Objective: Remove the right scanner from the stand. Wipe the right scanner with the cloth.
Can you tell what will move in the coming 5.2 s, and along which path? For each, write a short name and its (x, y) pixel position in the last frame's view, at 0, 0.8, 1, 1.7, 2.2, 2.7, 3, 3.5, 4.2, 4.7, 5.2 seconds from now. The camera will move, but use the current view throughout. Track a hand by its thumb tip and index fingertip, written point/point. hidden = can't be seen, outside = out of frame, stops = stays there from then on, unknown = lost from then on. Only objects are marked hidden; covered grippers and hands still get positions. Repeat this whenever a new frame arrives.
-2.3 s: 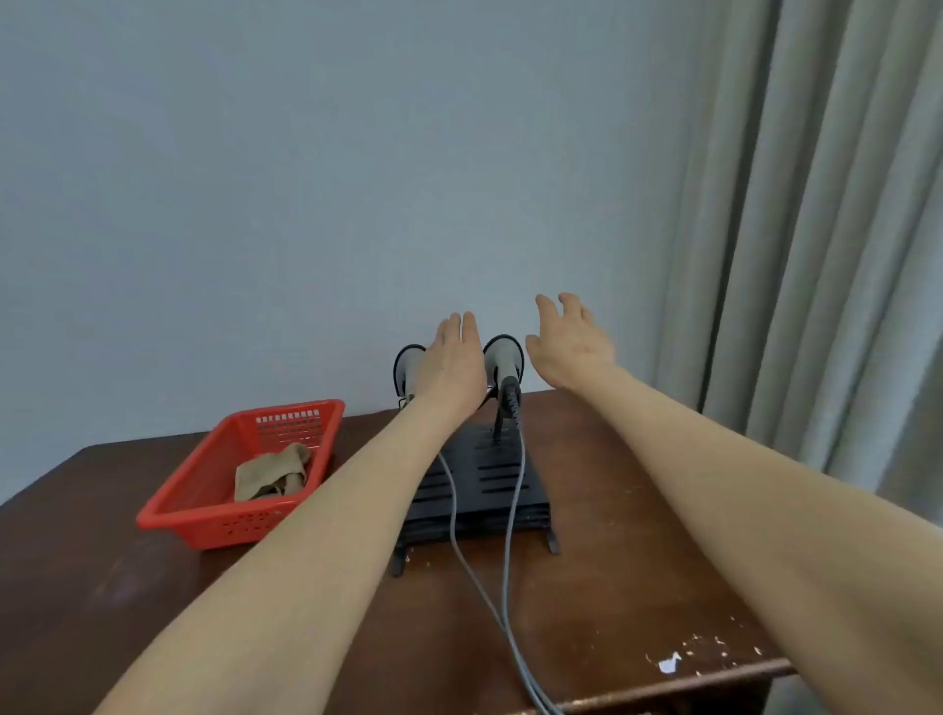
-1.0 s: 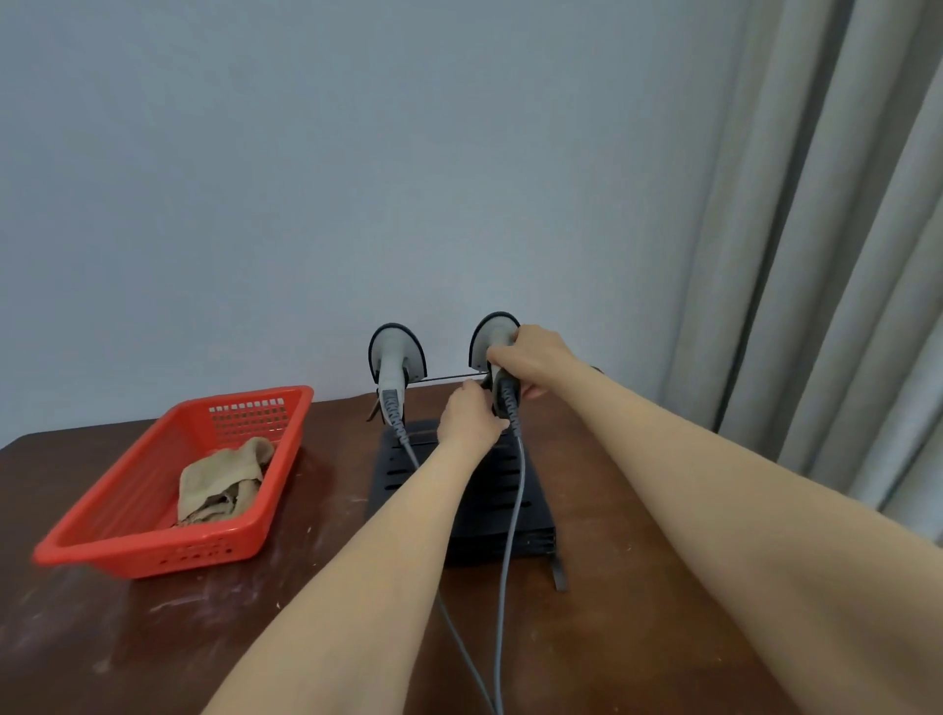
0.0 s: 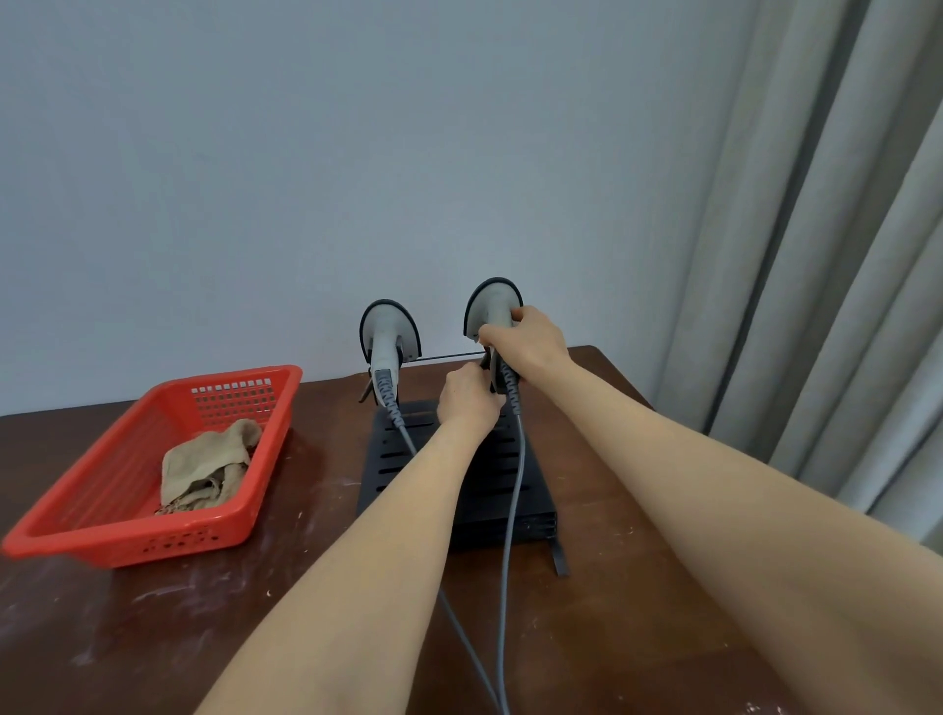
grey corded barcode scanner: (497, 317) (534, 301) (546, 299) (548, 360) (557, 384) (579, 409) (569, 410) (564, 420) (563, 415) (542, 419) (531, 415)
left hand: (496, 386)/(490, 391) (497, 395)/(475, 390) (490, 399)/(463, 381) (519, 341)/(521, 364) (536, 381)/(526, 378) (543, 400)/(543, 392) (459, 393)/(465, 382) (393, 354)/(429, 359) (375, 346)/(413, 348) (358, 330)/(421, 348) (319, 320)/(416, 346)
right hand: (483, 331)/(502, 317) (520, 320)/(523, 323) (532, 321)/(540, 332) (545, 392)/(526, 362) (541, 377)/(528, 405) (547, 392)/(538, 417) (539, 402)/(519, 414) (523, 419)/(525, 430) (521, 404)/(504, 425) (499, 413)/(492, 434) (489, 409)/(501, 431)

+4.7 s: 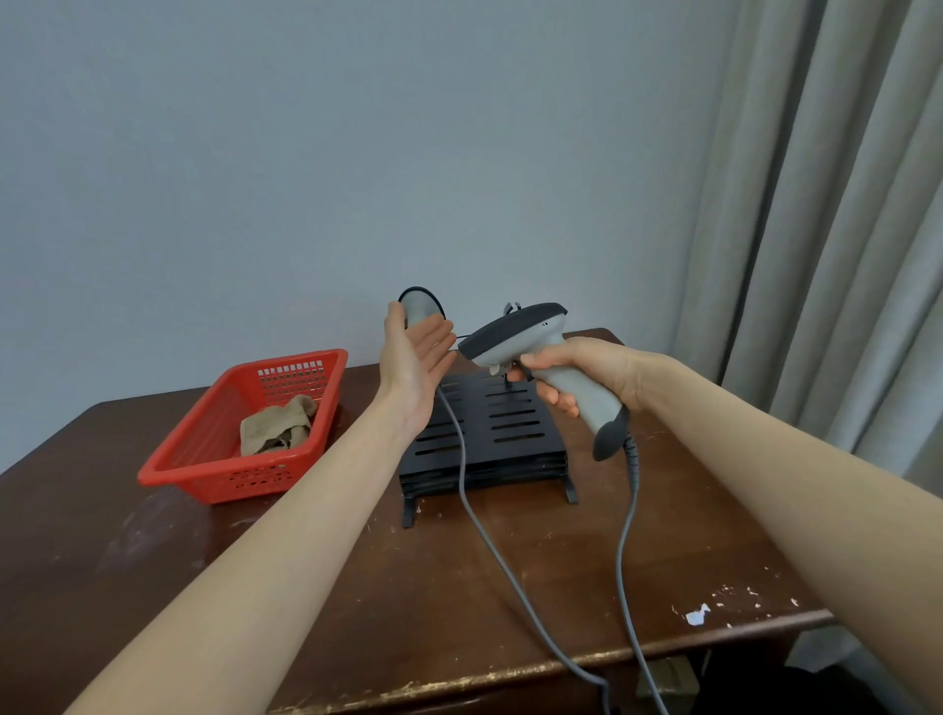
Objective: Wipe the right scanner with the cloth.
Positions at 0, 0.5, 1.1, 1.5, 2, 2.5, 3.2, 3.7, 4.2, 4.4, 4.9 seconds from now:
grey corded barcode scanner: (545, 355) (537, 352) (530, 355) (525, 354) (506, 345) (417, 329) (356, 359) (363, 349) (443, 299) (503, 304) (555, 296)
beige cloth: (277, 425) (277, 425) (277, 425) (277, 425) (277, 425) (277, 425) (275, 426) (294, 394) (344, 285) (413, 273) (560, 321)
left hand: (401, 303)/(450, 319) (372, 295)/(446, 318) (373, 297)/(451, 322) (365, 296)/(444, 321) (341, 288)/(417, 314) (266, 316)/(323, 327) (314, 411)/(325, 409) (284, 401)/(283, 404) (321, 294)/(301, 249) (396, 279)/(399, 255) (579, 319)/(578, 309)
right hand: (514, 361)/(509, 381) (506, 359)/(516, 376) (495, 354)/(497, 382) (491, 357)/(505, 379) (469, 334)/(476, 366) (391, 343)/(393, 347) (338, 372)/(340, 374) (345, 361)/(348, 364) (422, 302)/(414, 309) (492, 290)/(475, 303) (583, 271)/(520, 302)

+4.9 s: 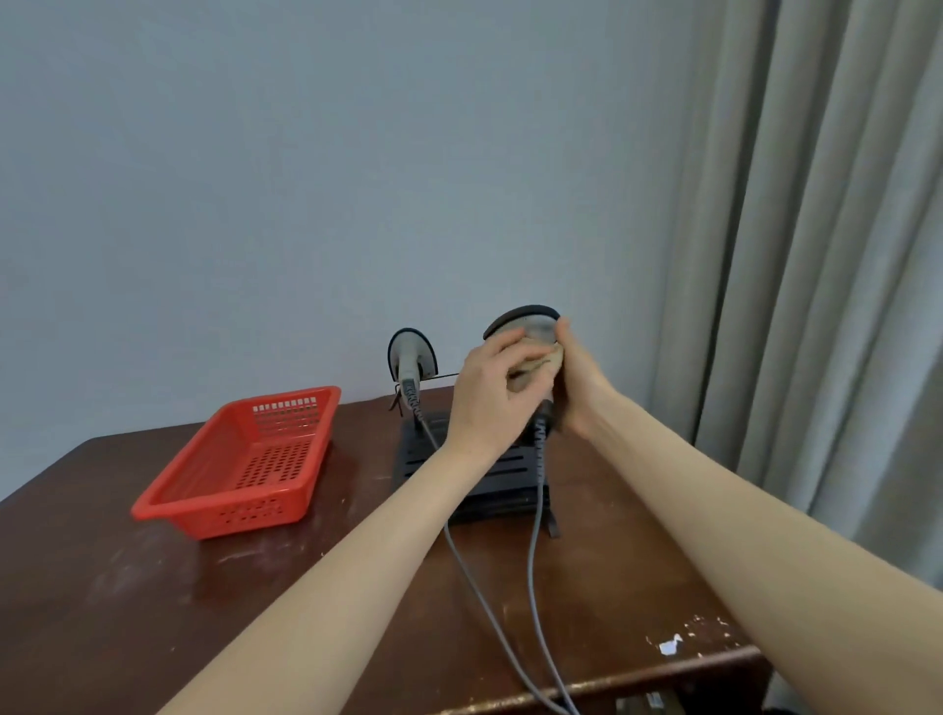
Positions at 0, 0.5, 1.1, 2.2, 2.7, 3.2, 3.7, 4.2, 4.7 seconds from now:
grey corded barcode scanner: (533, 339) (539, 358) (540, 361) (543, 359) (540, 358) (535, 357) (538, 361) (535, 343) (528, 348)
beige cloth: (536, 363) (537, 404) (545, 410) (543, 397) (541, 389) (539, 384) (492, 353) (532, 387) (537, 393)
left hand: (553, 361)/(554, 352) (537, 390)/(548, 373) (548, 395)/(560, 379) (543, 395)/(556, 381) (542, 393)/(554, 380) (537, 386)/(555, 367) (484, 351)/(497, 331) (524, 394)/(540, 377) (534, 397)/(545, 383)
right hand: (558, 317)/(502, 344) (561, 325)/(517, 361) (564, 326)/(529, 367) (568, 323)/(525, 362) (566, 320)/(523, 362) (562, 319)/(519, 368) (546, 342)/(520, 364) (544, 325)/(512, 347) (530, 342)/(513, 358)

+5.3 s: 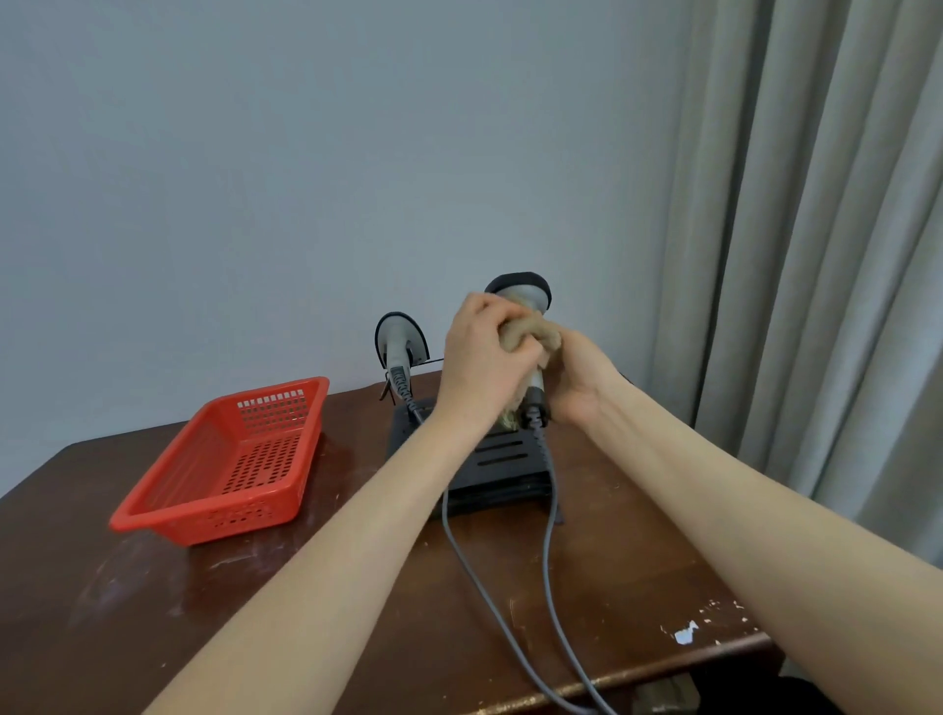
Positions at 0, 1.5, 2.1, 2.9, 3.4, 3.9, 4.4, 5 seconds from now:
grey corded barcode scanner: (526, 317) (522, 330) (505, 329) (481, 350) (481, 349) (491, 350) (491, 353) (492, 361)
beige cloth: (530, 342) (475, 366) (490, 381) (543, 354) (509, 363) (511, 360) (504, 368) (510, 338)
left hand: (533, 338)/(546, 327) (468, 354)/(470, 332) (482, 352)/(499, 342) (504, 379)/(509, 376) (455, 348)/(513, 359) (464, 346)/(523, 371) stops
right hand: (525, 328)/(515, 332) (527, 309)/(492, 330) (504, 314)/(479, 339) (533, 329)/(553, 323) (515, 374)/(487, 355) (519, 358)/(498, 359) (501, 372)/(496, 379) (503, 349)/(502, 332)

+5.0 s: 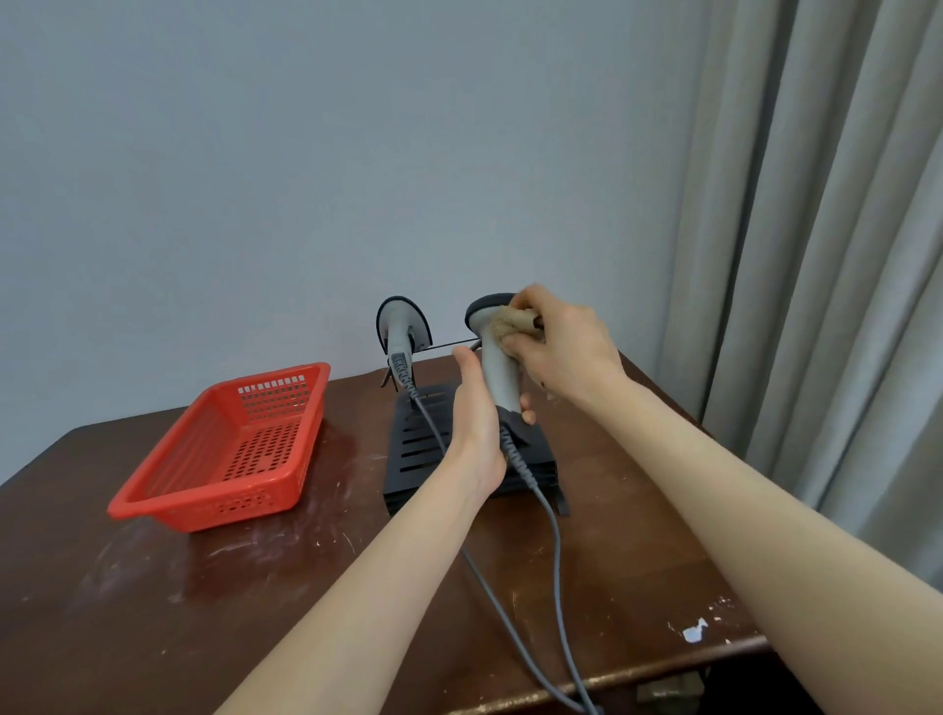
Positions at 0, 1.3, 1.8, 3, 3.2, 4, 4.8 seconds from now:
beige cloth: (516, 324) (519, 376) (516, 345) (496, 378) (524, 364) (530, 366) (520, 407)
left hand: (461, 338)/(529, 362) (454, 337)/(523, 368) (472, 339)/(551, 372) (443, 330)/(525, 356) (466, 324)/(533, 349) (475, 356)/(506, 367) (476, 354)/(508, 374)
right hand: (508, 336)/(507, 318) (518, 375)/(490, 373) (513, 345)/(491, 334) (493, 378)/(462, 375) (527, 339)/(500, 314) (523, 368)/(493, 364) (497, 399)/(486, 394)

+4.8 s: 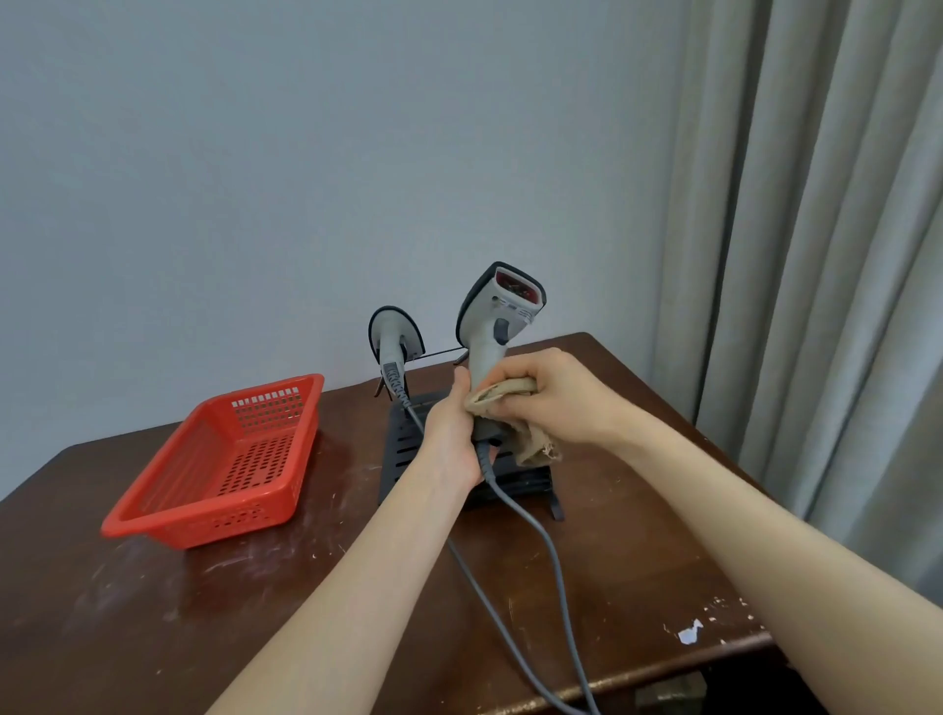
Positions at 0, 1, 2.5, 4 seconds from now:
grey corded barcode scanner: (488, 339) (504, 346) (505, 369) (485, 377)
beige cloth: (511, 413) (544, 363) (534, 381) (559, 354)
left hand: (467, 362)/(500, 380) (513, 374)/(533, 376) (500, 371)/(533, 389) (513, 386)/(518, 390)
right hand: (488, 406)/(477, 401) (537, 355)/(524, 320) (507, 370)/(506, 370) (556, 300)/(545, 280)

